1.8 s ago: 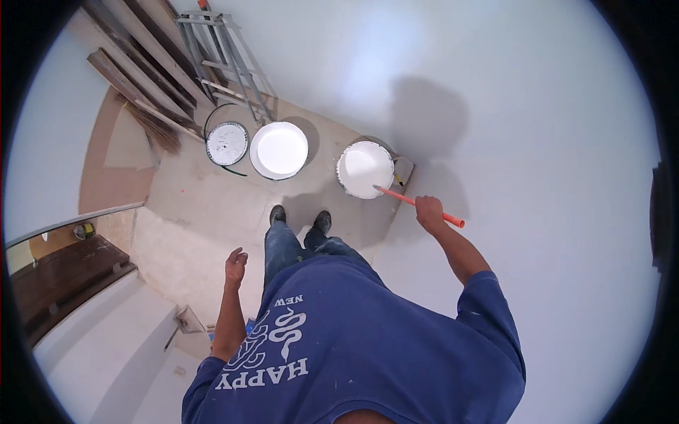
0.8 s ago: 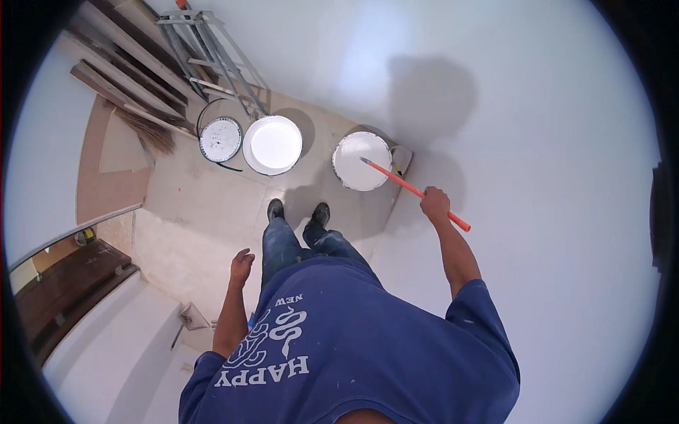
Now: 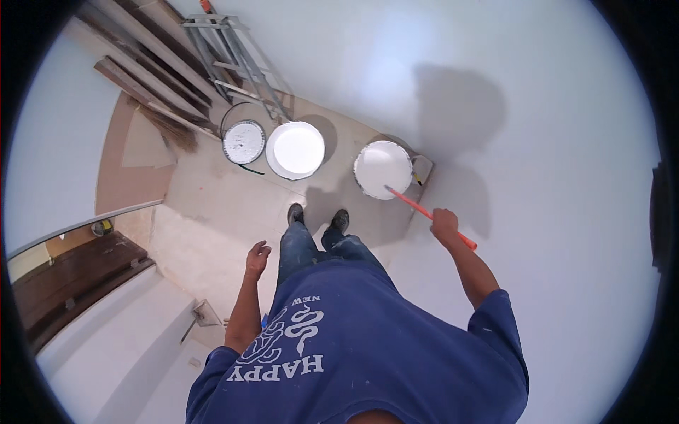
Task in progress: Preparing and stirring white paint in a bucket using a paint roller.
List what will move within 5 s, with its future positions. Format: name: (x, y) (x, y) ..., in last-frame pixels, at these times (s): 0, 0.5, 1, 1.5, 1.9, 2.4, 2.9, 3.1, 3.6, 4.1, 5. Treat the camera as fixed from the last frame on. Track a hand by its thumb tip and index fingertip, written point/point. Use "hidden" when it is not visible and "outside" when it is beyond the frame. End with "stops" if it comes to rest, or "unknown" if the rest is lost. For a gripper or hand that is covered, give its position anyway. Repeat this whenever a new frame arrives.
paint roller with orange pole: (418, 208) (425, 205) (423, 202) (421, 200) (413, 202) (410, 202) (404, 211) (403, 206) (394, 207) (381, 185) (400, 206)
left hand: (268, 250)/(265, 243) (269, 259)/(266, 252) (269, 264)/(265, 256) (273, 264)/(269, 257) (272, 262)/(268, 255) (308, 278)/(310, 271) (282, 289)/(280, 287) (269, 282)/(268, 281) (248, 219)/(251, 220) (257, 180)/(256, 178) (227, 159)/(231, 157)
right hand: (437, 223)/(437, 219) (440, 219)/(442, 215) (440, 218)/(441, 214) (441, 217)/(442, 214) (436, 217)/(436, 213) (432, 214)/(434, 211) (422, 230)/(424, 226) (423, 232)/(426, 229) (416, 233)/(421, 232) (414, 212)/(415, 205) (425, 247)/(427, 239)

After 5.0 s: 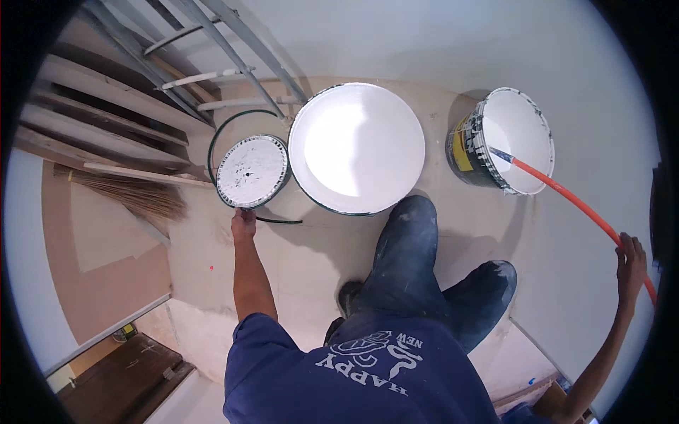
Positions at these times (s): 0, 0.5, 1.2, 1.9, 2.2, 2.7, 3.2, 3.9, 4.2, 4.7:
paint roller with orange pole: (568, 195) (591, 221) (588, 244) (589, 247) (587, 271) (576, 268) (593, 274) (610, 184) (618, 197) (630, 207)
round green bucket lid with white underside: (253, 171) (247, 185) (361, 146) (365, 150) (367, 139) stops
left hand: (236, 207)/(241, 204) (223, 187)/(222, 182) (348, 208)/(364, 193) (368, 223)/(384, 202) (486, 287)/(493, 274) (562, 266)/(566, 282) (548, 287)/(557, 303) (575, 238)/(573, 238) (576, 251)/(575, 258) (579, 225)/(587, 238)
right hand: (626, 251)/(629, 236) (619, 251)/(623, 242) (605, 268)/(610, 264) (601, 266)/(606, 270) (609, 329)/(612, 324) (578, 368)/(582, 352) (546, 423)/(569, 393) unknown

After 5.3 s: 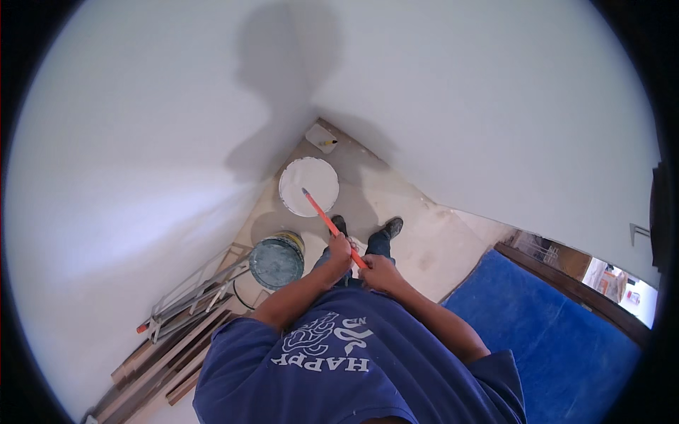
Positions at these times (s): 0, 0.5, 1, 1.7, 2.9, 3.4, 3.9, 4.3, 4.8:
paint roller with orange pole: (327, 219) (325, 216) (331, 221) (327, 215) (301, 234) (316, 213) (306, 224) (318, 222) (315, 211)
small plastic tub with yellow paintbrush: (321, 138) (321, 138) (321, 138) (321, 138) (321, 138) (321, 138) (313, 141) (342, 159) (364, 163)
left hand: (343, 234)/(343, 235) (356, 238)/(356, 236) (345, 221)/(349, 226) (347, 226)/(347, 226) (302, 246)/(302, 246) (325, 254)/(319, 251) (323, 260)/(315, 259) (330, 257)/(322, 253) (323, 240)/(317, 238)
right hand: (363, 270)/(362, 265) (355, 263)/(360, 260) (351, 260)/(351, 255) (360, 260)/(358, 251) (370, 191)/(371, 193) (345, 148)/(349, 149) (327, 152)/(328, 157) (360, 169)/(359, 172) (401, 207)/(404, 212)

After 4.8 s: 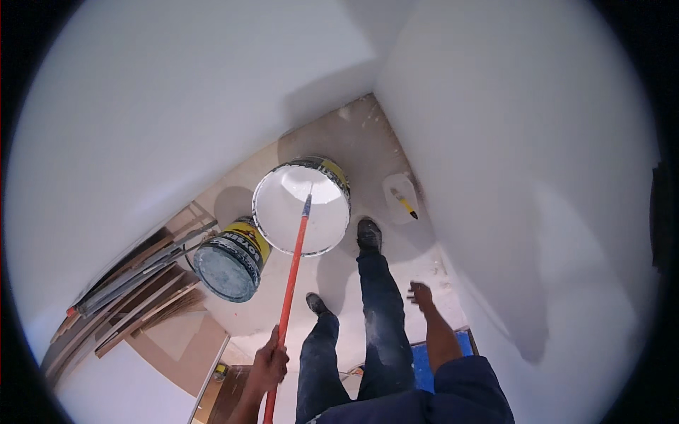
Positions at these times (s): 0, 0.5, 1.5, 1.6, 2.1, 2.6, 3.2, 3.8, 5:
paint roller with orange pole: (291, 284) (261, 323) (333, 377) (337, 367) (334, 394) (348, 398) (326, 380) (309, 393) (329, 372)
left hand: (282, 350)/(278, 330) (262, 340)/(267, 332) (267, 359)/(265, 344) (272, 374)/(266, 360) (310, 393)/(320, 385) (300, 393)/(295, 382) (310, 389)/(306, 378) (317, 386)/(316, 375) unknown
right hand: (410, 281)/(410, 283) (386, 374)/(369, 375) (387, 405)/(388, 394) (396, 393)/(396, 383) (410, 419)/(409, 409) (412, 414)/(413, 405) (394, 399)/(395, 386) (383, 418)/(385, 414) (390, 392)/(391, 381)

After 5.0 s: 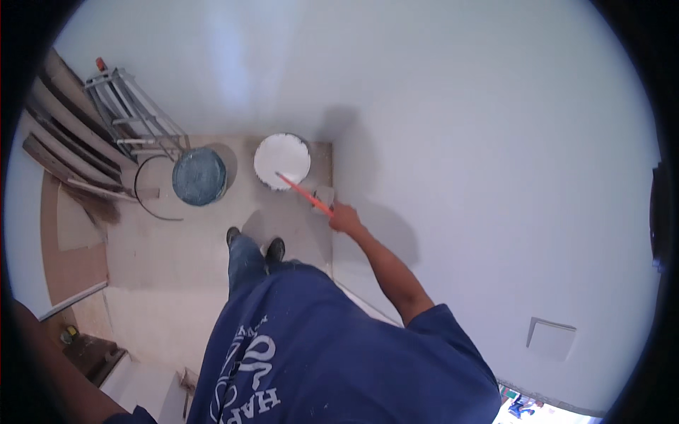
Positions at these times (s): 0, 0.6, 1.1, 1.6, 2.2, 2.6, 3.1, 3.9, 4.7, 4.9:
paint roller with orange pole: (303, 193) (296, 191) (305, 192) (306, 194) (292, 184) (297, 182) (293, 179) (280, 165) (294, 156) (284, 154)
right hand: (332, 220)/(333, 212) (322, 221)/(321, 213) (337, 216)/(336, 212) (331, 238)/(331, 231) (312, 234)/(315, 228) (310, 233)/(312, 229) (289, 187)/(299, 185) (289, 195)/(289, 194) (284, 171)/(286, 174) (276, 179)/(277, 180)

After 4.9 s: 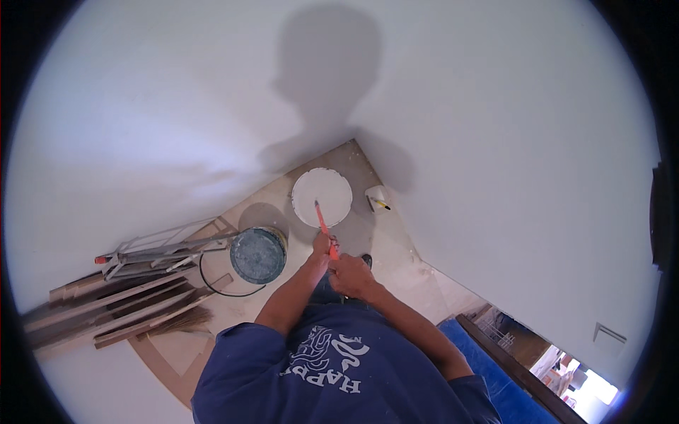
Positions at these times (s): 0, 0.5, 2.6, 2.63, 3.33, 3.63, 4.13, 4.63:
paint roller with orange pole: (323, 224) (340, 215) (323, 234) (326, 234) (339, 225) (323, 235) (325, 232) (329, 228)
right hand: (334, 274)/(335, 270) (340, 257)/(342, 257) (340, 280)/(342, 280) (341, 281)/(344, 281) (347, 269)/(349, 268) (339, 285)/(341, 283) (336, 284)/(339, 281) (340, 281)/(342, 278)

